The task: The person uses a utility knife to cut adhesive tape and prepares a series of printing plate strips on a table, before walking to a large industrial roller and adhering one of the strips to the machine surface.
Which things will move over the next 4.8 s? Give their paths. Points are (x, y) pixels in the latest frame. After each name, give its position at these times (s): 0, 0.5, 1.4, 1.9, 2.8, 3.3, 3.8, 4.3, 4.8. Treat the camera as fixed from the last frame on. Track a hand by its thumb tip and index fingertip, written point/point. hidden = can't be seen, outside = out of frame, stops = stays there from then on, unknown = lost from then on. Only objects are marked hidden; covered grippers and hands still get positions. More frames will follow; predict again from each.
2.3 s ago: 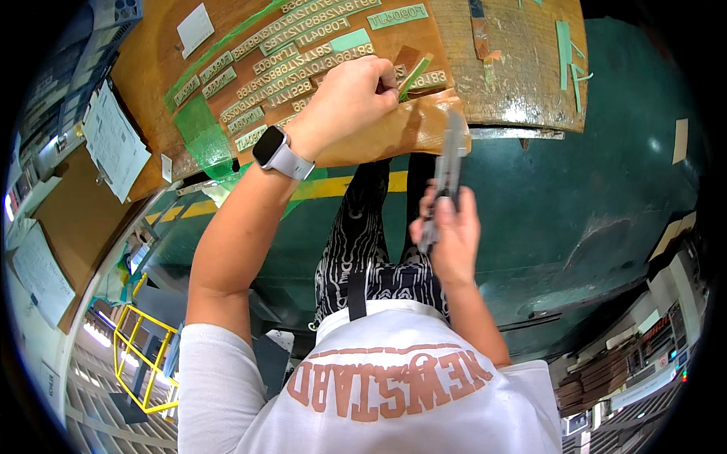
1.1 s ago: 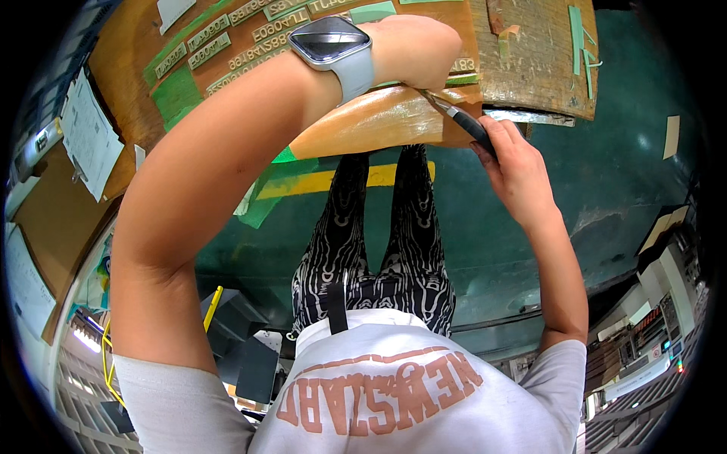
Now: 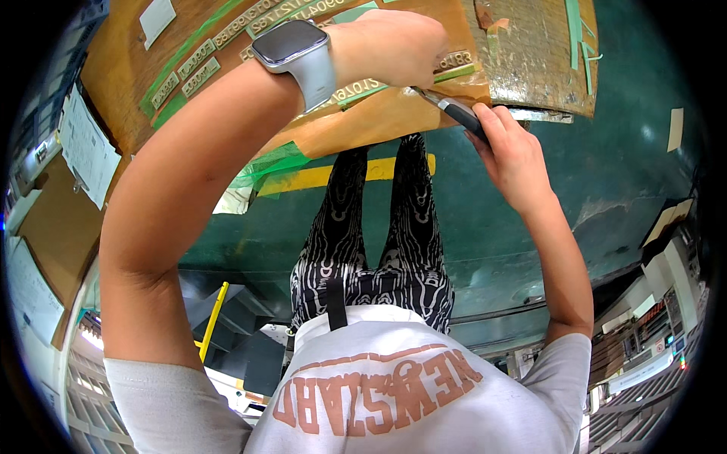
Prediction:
black and silver utility knife: (457, 112) (467, 127) (476, 129) (474, 62) (668, 110) (679, 305) (656, 352) (674, 325) hidden
tan printing plate strip with raised digits: hidden hidden hidden (442, 70) (627, 70) (646, 298) (664, 330) (680, 316) hidden
left hand: (415, 76)/(412, 69) (417, 71)/(416, 68) (435, 73)/(420, 73) (427, 75)/(426, 63) (408, 85)/(419, 70) (647, 308)/(654, 270) (658, 331)/(665, 334) (680, 310)/(683, 315) unknown
right hand: (472, 135)/(477, 107) (482, 151)/(487, 122) (489, 154)/(498, 134) (446, 89)/(462, 62) (635, 63)/(640, 73) (653, 312)/(658, 293) (656, 341)/(655, 342) (675, 318)/(678, 326) unknown

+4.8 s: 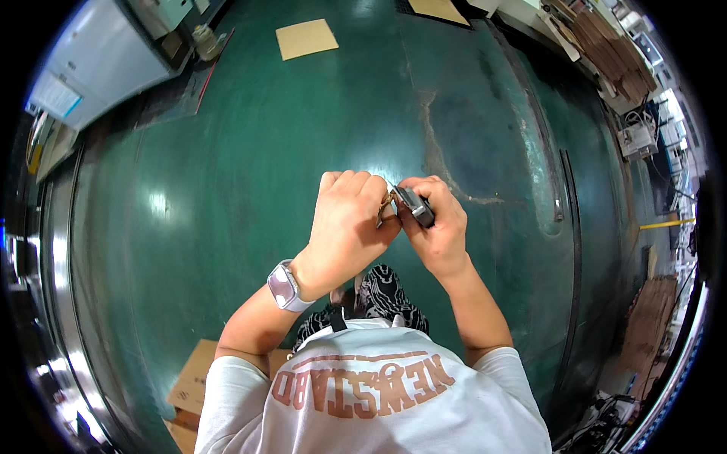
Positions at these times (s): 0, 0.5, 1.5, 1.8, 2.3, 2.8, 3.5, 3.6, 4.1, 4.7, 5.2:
black and silver utility knife: (413, 203) outside outside outside outside outside outside outside outside outside outside
tan printing plate strip with raised digits: (385, 208) outside outside outside outside outside outside outside outside outside outside
left hand: (383, 209)/(380, 205) outside outside outside outside outside outside outside outside outside outside
right hand: (401, 204)/(413, 193) outside outside outside outside outside outside outside outside outside outside

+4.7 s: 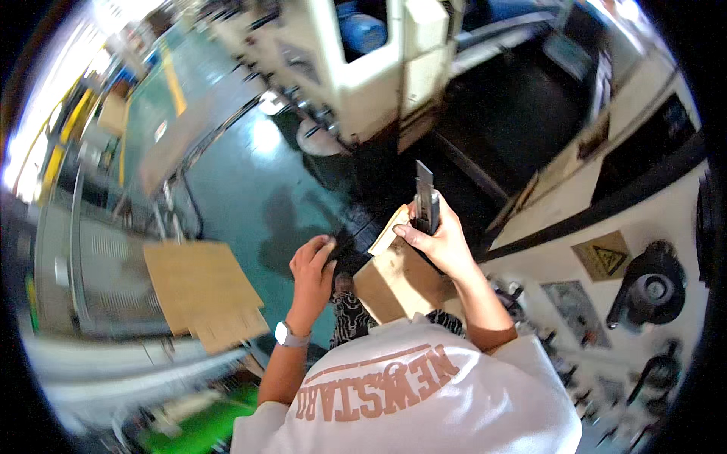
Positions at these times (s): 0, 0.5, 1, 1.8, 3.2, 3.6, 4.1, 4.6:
black and silver utility knife: (426, 204) (475, 126) (507, 73) (556, 47) (536, 10) stops
tan printing plate strip with raised digits: (390, 230) (452, 135) (499, 78) (544, 37) (534, 11) (534, 11) (534, 11) (540, 13)
left hand: (336, 260)/(332, 257) (450, 109)/(448, 120) (502, 75)/(499, 75) (541, 32)/(541, 32) (534, 12)/(533, 11) (534, 12)/(533, 12) (533, 12)/(533, 12) (541, 15)/(541, 14)
right hand: (395, 232)/(411, 214) (455, 133)/(469, 130) (501, 74)/(506, 78) (549, 43)/(549, 44) (536, 12)/(535, 11) stops

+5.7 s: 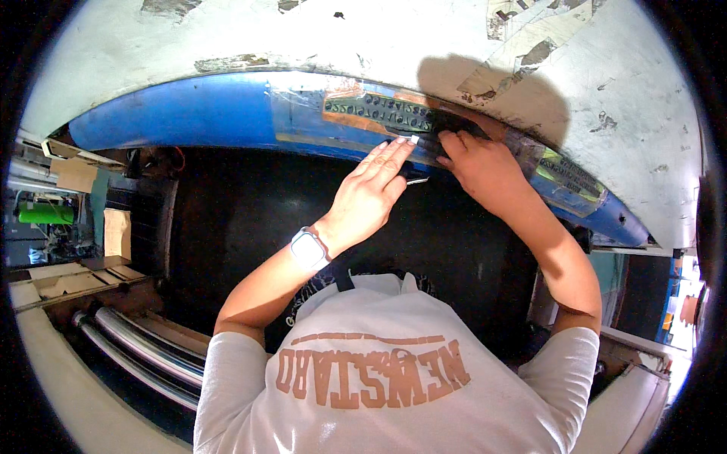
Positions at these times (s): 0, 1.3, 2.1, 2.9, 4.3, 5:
black and silver utility knife: (437, 142) (437, 144) (434, 142) (442, 142) (473, 150) (483, 157)
right hand: (442, 159)/(452, 146) (447, 158)/(453, 142) (448, 153)/(452, 140) (456, 153)/(462, 142) (481, 167)/(488, 155) (490, 172)/(496, 161)

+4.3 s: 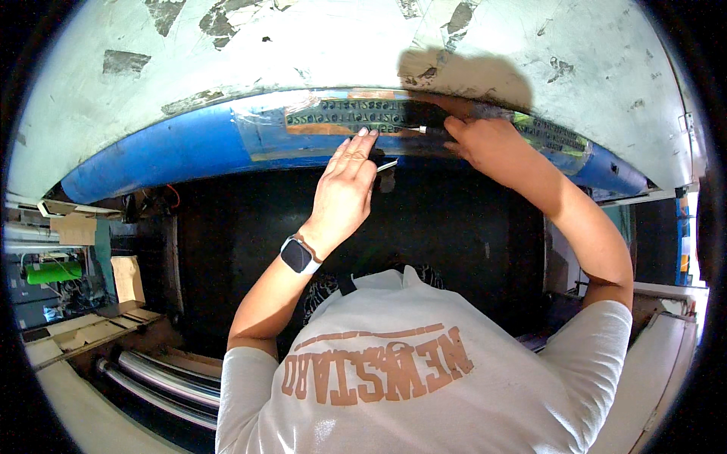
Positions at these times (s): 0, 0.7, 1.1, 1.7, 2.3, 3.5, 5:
black and silver utility knife: (440, 132) (452, 136) (458, 133) (504, 177) (488, 167) (417, 172) (401, 138)
right hand: (451, 146)/(456, 133) (462, 150)/(467, 138) (468, 148)/(470, 132) (492, 190)/(497, 167) (477, 177)/(481, 152) (409, 191)/(419, 177) (422, 148)/(403, 126)

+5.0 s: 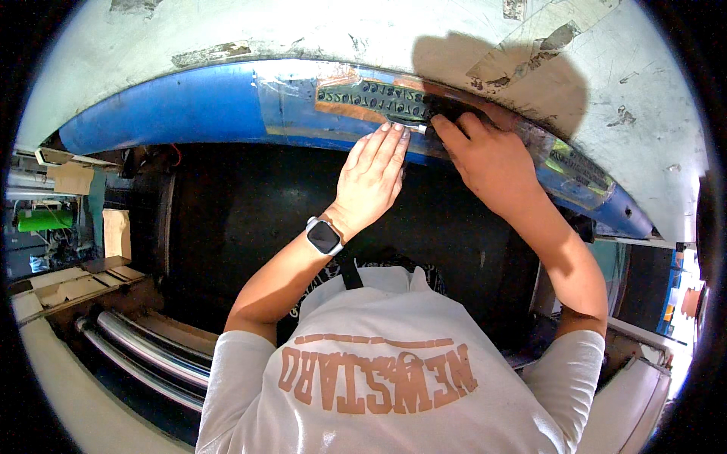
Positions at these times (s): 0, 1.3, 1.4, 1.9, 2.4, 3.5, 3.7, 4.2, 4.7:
black and silver utility knife: (437, 133) (451, 131) (452, 131) (461, 134) (477, 139) (487, 143) (487, 142) (479, 170) (469, 162)
left hand: (395, 168)/(405, 134) (395, 168)/(404, 132) (393, 168)/(403, 131) (389, 168)/(402, 129) (390, 168)/(402, 130) (394, 167)/(402, 132) (401, 161)/(406, 137) (427, 133)/(424, 120) (422, 135)/(426, 123)
right hand: (457, 148)/(442, 121) (467, 146)/(459, 125) (469, 147)/(462, 128) (481, 146)/(469, 123) (494, 152)/(488, 135) (503, 157)/(496, 137) (501, 157)/(493, 138) (479, 188)/(486, 168) (462, 166)/(459, 153)

